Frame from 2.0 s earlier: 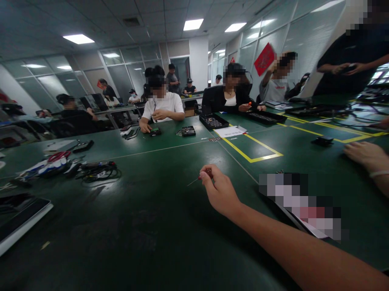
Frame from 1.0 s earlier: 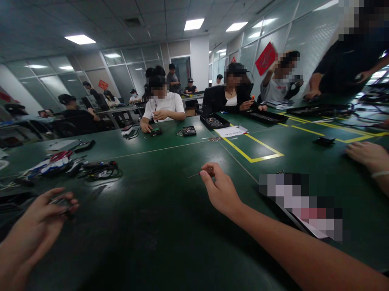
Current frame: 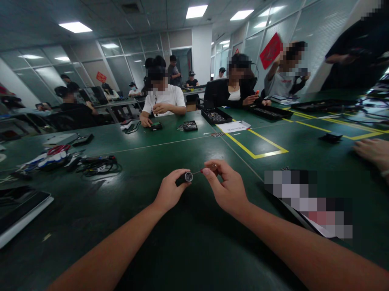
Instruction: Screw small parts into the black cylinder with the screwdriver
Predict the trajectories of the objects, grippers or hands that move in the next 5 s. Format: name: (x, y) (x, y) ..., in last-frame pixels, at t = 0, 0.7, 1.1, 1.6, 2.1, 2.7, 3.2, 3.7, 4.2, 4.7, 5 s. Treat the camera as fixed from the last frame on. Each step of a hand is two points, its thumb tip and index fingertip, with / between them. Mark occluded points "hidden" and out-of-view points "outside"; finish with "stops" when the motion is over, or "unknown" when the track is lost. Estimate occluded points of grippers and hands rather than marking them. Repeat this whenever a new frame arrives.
right hand: (205, 169)/(204, 166) (203, 174)/(199, 169) (202, 171)/(198, 174) (204, 171)/(200, 175) (206, 173)/(200, 168) (203, 173)/(199, 167) (204, 171)/(199, 168) (205, 169)/(200, 171) (203, 173)/(201, 167) (203, 172)/(203, 170) (205, 165)/(204, 168)

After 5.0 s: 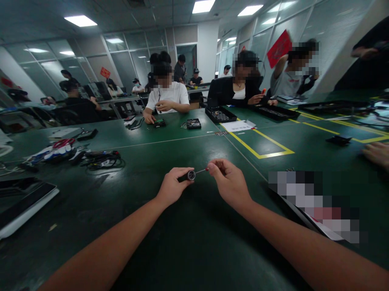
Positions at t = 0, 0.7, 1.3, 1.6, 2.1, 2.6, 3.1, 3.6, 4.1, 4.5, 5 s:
right hand: (210, 163)/(208, 166) (215, 160)/(212, 164) (213, 161)/(210, 165) (213, 161)/(210, 166) (210, 166)/(206, 167) (211, 165)/(206, 166) (212, 165)/(209, 169) (220, 156)/(216, 165) (215, 158)/(212, 163) (212, 161)/(208, 167) (211, 167)/(206, 165)

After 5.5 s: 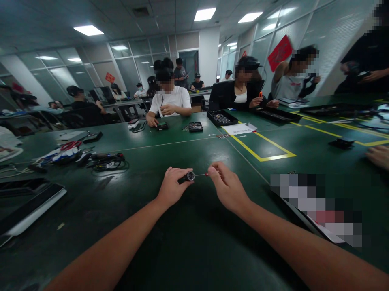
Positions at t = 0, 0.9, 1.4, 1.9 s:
small red-handled screwdriver: (207, 174) (213, 168) (209, 169) (210, 173)
right hand: (211, 169)/(208, 174) (218, 160)/(215, 165) (214, 163)/(212, 167) (213, 163)/(210, 172)

